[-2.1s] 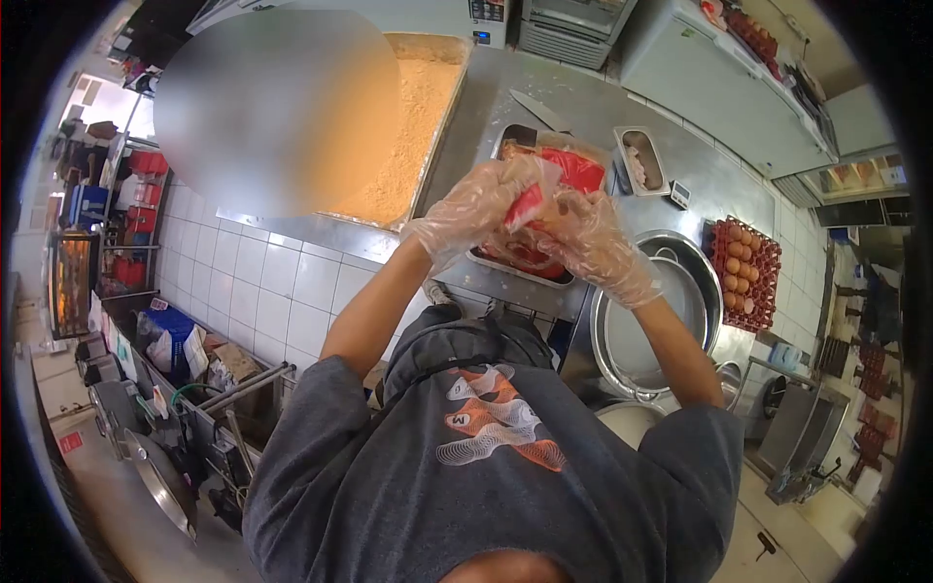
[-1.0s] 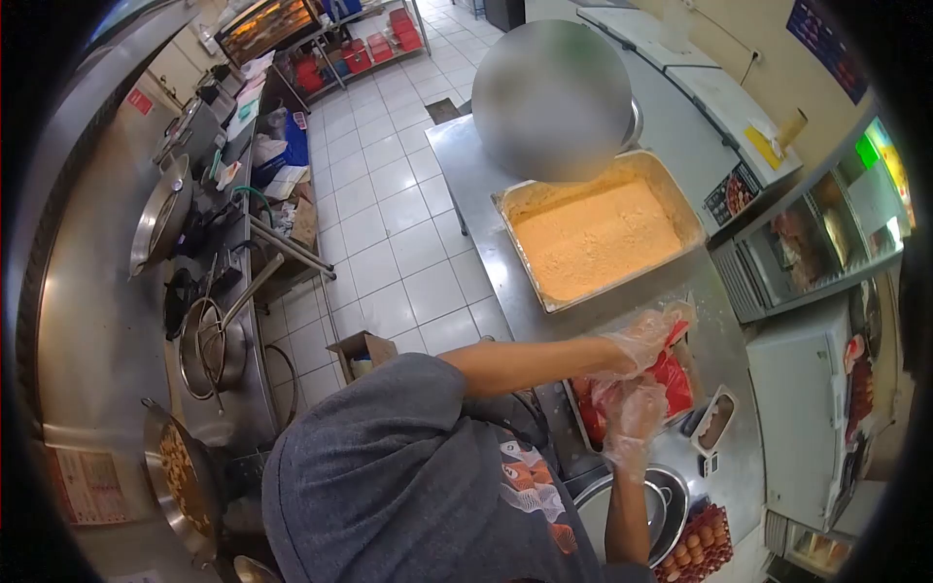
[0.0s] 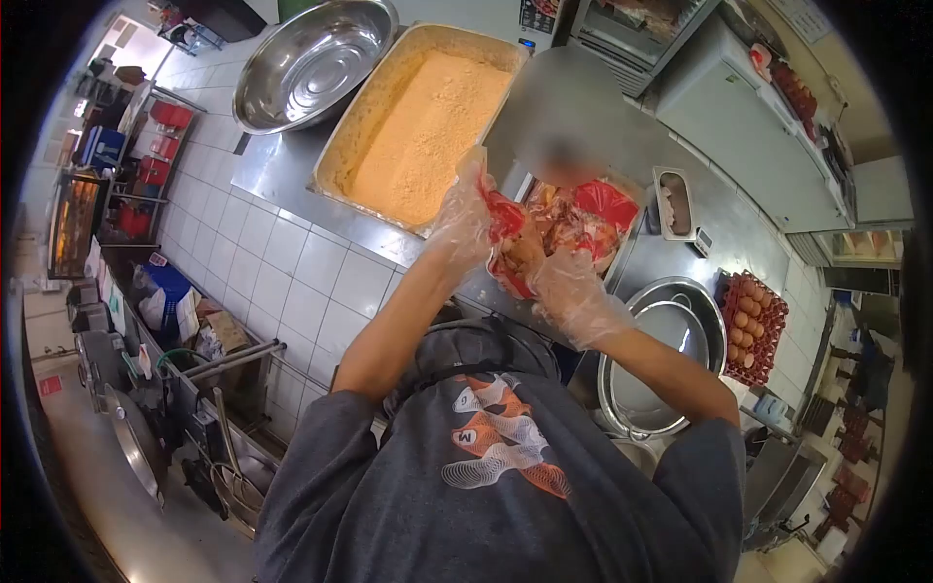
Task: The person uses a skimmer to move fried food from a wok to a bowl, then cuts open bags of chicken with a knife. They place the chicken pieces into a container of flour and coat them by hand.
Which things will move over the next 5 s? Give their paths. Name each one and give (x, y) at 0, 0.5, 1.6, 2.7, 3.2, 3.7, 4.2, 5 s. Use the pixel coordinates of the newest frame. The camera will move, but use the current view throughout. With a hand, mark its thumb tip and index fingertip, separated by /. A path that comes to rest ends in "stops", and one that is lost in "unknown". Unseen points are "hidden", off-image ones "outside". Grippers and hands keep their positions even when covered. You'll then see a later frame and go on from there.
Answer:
red and clear plastic chicken bag: (510, 238) (517, 234) (548, 225) (516, 239) (511, 244) (493, 229) (507, 239) (540, 262)
raw chicken piece: hidden (571, 235) hidden (581, 190) (478, 101) (457, 88) stops
left hand: (473, 162)/(486, 184) (483, 165)/(505, 192) (523, 193)/(529, 205) (470, 193)/(496, 209) (468, 198)/(501, 201) (477, 189)/(492, 210) (461, 192)/(498, 185) (531, 237)/(537, 220)
right hand: (546, 305)/(542, 289) (598, 252)/(592, 235) (536, 245)/(528, 218) (564, 198)/(540, 179) (463, 75)/(440, 86) (443, 60)/(448, 64) (460, 55)/(451, 72) (542, 278)/(527, 254)

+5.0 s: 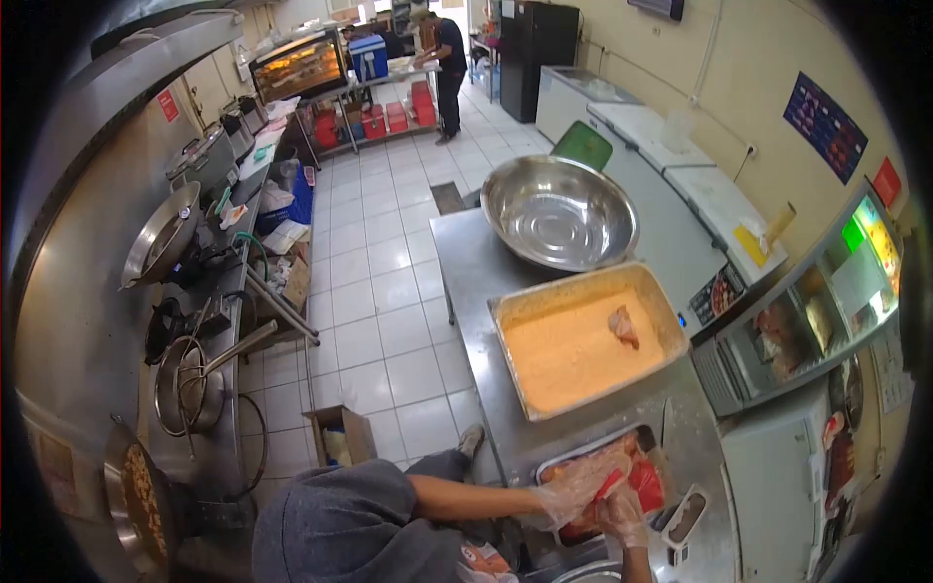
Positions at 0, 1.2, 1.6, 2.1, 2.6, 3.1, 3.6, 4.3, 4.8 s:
red and clear plastic chicken bag: (598, 493) (605, 505) (603, 504) (602, 496) (599, 491) (601, 474) (594, 482) (594, 488) (601, 501)
raw chicken piece: hidden hidden hidden hidden (611, 506) (673, 456) (649, 336) (643, 324) (643, 324)
left hand: (610, 475)/(617, 467) (612, 493)/(609, 489) (624, 493)/(620, 492) (617, 479)/(621, 468) (622, 453)/(629, 462) (602, 426)/(599, 453) (610, 448)/(610, 453) (613, 442)/(620, 464) (613, 481)/(616, 482)
right hand: (591, 503)/(594, 482) (586, 519)/(597, 504) (582, 511)/(593, 496) (579, 514)/(587, 498) (599, 502)/(603, 477) (675, 467)/(674, 433) (650, 320)/(655, 317) (604, 498)/(603, 487) (571, 501)/(593, 479)

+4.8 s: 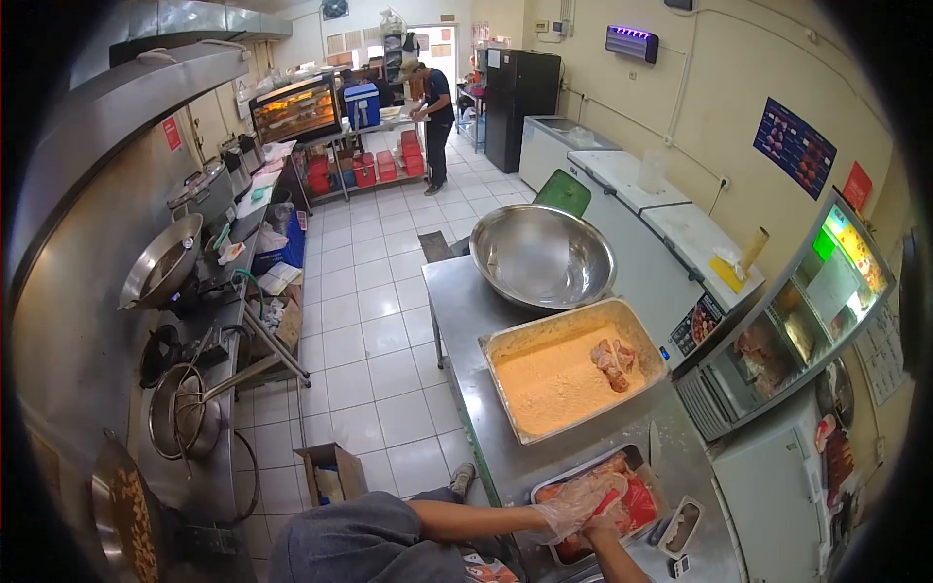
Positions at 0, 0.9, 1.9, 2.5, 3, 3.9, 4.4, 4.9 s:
red and clear plastic chicken bag: (595, 510) (587, 500) (596, 499) (603, 502) (602, 498) (597, 470) (592, 470) (592, 488)
raw chicken piece: hidden hidden hidden hidden (625, 511) (655, 418) (621, 361) (621, 361)
left hand: (604, 491)/(607, 493) (597, 463)/(602, 470) (609, 474)/(613, 477) (615, 470)/(617, 471) (619, 457)/(626, 463) (603, 432)/(606, 453) (596, 429)/(602, 450) (599, 448)/(608, 463)
right hand: (565, 511)/(585, 492) (568, 500)/(583, 487) (575, 510)/(596, 493) (605, 505)/(607, 509) (608, 501)/(616, 503) (663, 387)/(644, 393) (652, 351)/(642, 351) (596, 509)/(594, 503)

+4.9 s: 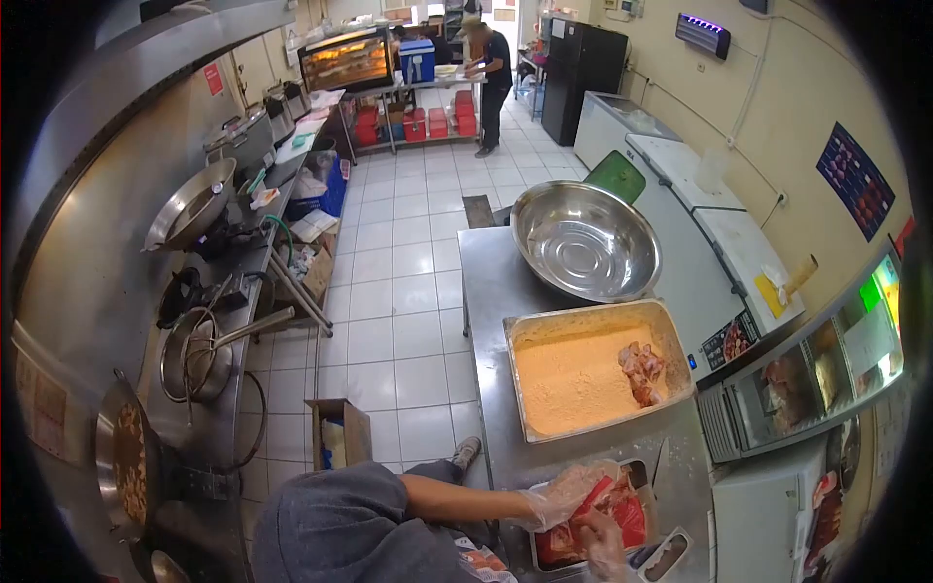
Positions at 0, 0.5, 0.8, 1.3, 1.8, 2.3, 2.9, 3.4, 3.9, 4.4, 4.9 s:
red and clear plastic chicken bag: (586, 510) (586, 535) (593, 532) (590, 527) (579, 508) (580, 511) (586, 503) (587, 540) (588, 531) (589, 526) (582, 526)
raw chicken piece: hidden hidden hidden hidden (635, 510) (646, 380) (645, 371) stops
left hand: (604, 473)/(609, 489) (595, 534)/(603, 518) (598, 513)/(595, 511) (605, 507)/(611, 504) (593, 465)/(602, 482) (593, 478)/(598, 488) (596, 465)/(600, 490) (608, 533)/(606, 537) (611, 536)/(596, 527) (607, 509)/(608, 508) (608, 502)/(618, 499)
right hand: (585, 530)/(585, 522) (562, 532)/(575, 522) (560, 532)/(575, 523) (567, 534)/(582, 517) (617, 530)/(621, 507) (646, 368)/(646, 367) (680, 405)/(672, 401) (571, 527)/(577, 519) (541, 509)/(547, 502) (557, 509)/(564, 503) (583, 512)/(590, 507)

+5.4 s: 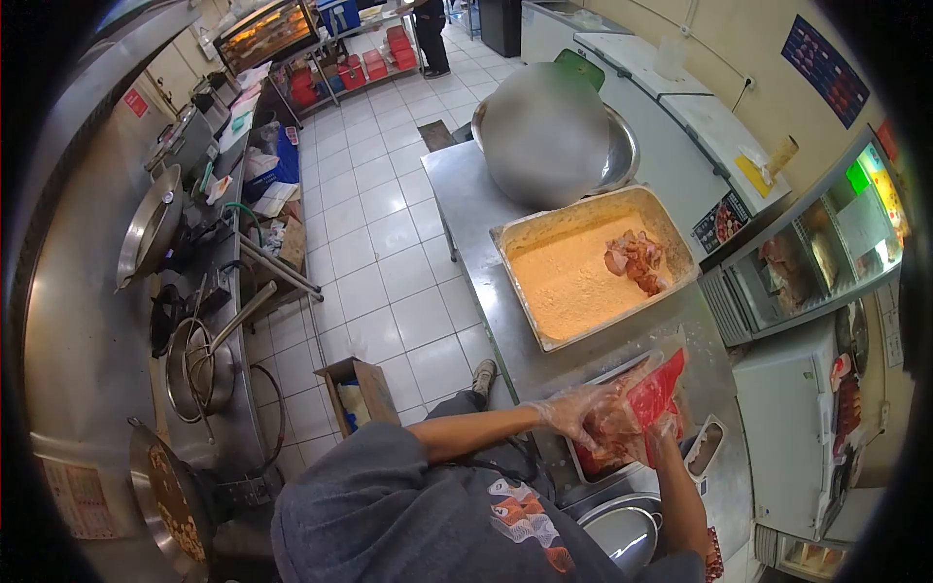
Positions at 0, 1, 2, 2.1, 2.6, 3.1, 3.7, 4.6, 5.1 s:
red and clear plastic chicken bag: (639, 405) (634, 416) (585, 396) (565, 383) (445, 201) (414, 85) (474, 100) hidden hidden
kitchen knife: (681, 337) (681, 337) (681, 337) (681, 337) (681, 337) (681, 337) (681, 337) (681, 337) (679, 365)
handful of raw chicken pieces: hidden hidden (695, 297) (674, 271) (645, 275) stops
left hand: (592, 442)/(618, 389) (610, 441)/(631, 413) (562, 406)/(564, 399) (548, 393)/(551, 385) (435, 219)/(438, 215) (413, 95)/(414, 90) (464, 111)/(456, 106) (586, 243)/(595, 234) (615, 382)/(626, 375)
right hand: (639, 407)/(644, 401) (638, 439)/(643, 431) (692, 275)/(694, 287) (669, 245)/(669, 255) (677, 223)/(664, 228) (629, 197)/(643, 210) (574, 152)/(601, 173) (628, 408)/(636, 417) (685, 394)/(697, 387)

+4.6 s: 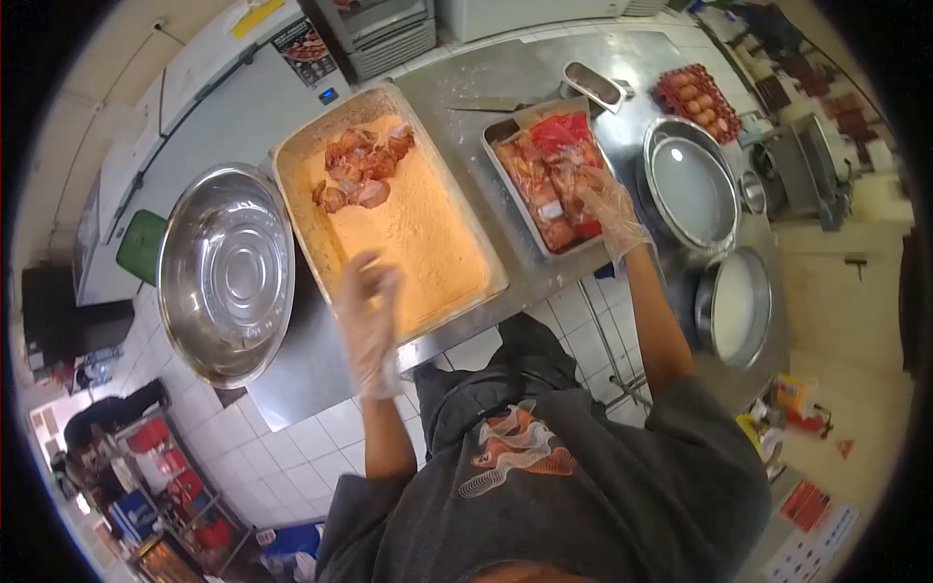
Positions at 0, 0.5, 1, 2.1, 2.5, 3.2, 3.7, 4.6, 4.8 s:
red and clear plastic chicken bag: (571, 168) (571, 168) (571, 168) (596, 167) (618, 173) (647, 191) (626, 172) (619, 171) (637, 163)
kitchen knife: (491, 103) (489, 107) (485, 96) (668, 147) (699, 195) (623, 144) (632, 74) (480, 108) (480, 108)
left hand: (395, 271)/(377, 255) (570, 219)/(559, 202) (536, 219)/(526, 208) (587, 109)/(579, 113) (624, 115)/(622, 123) (687, 154)/(674, 151) (630, 147)/(627, 157) (631, 142)/(636, 149) (638, 133)/(656, 145)
right hand: (580, 191)/(582, 176) (527, 103)/(517, 88) (511, 96)/(501, 86) (700, 176)/(686, 157) (735, 241)/(728, 216) (676, 201)/(671, 181) (665, 84)/(653, 74) (553, 79)/(539, 68) (656, 96)/(639, 84)

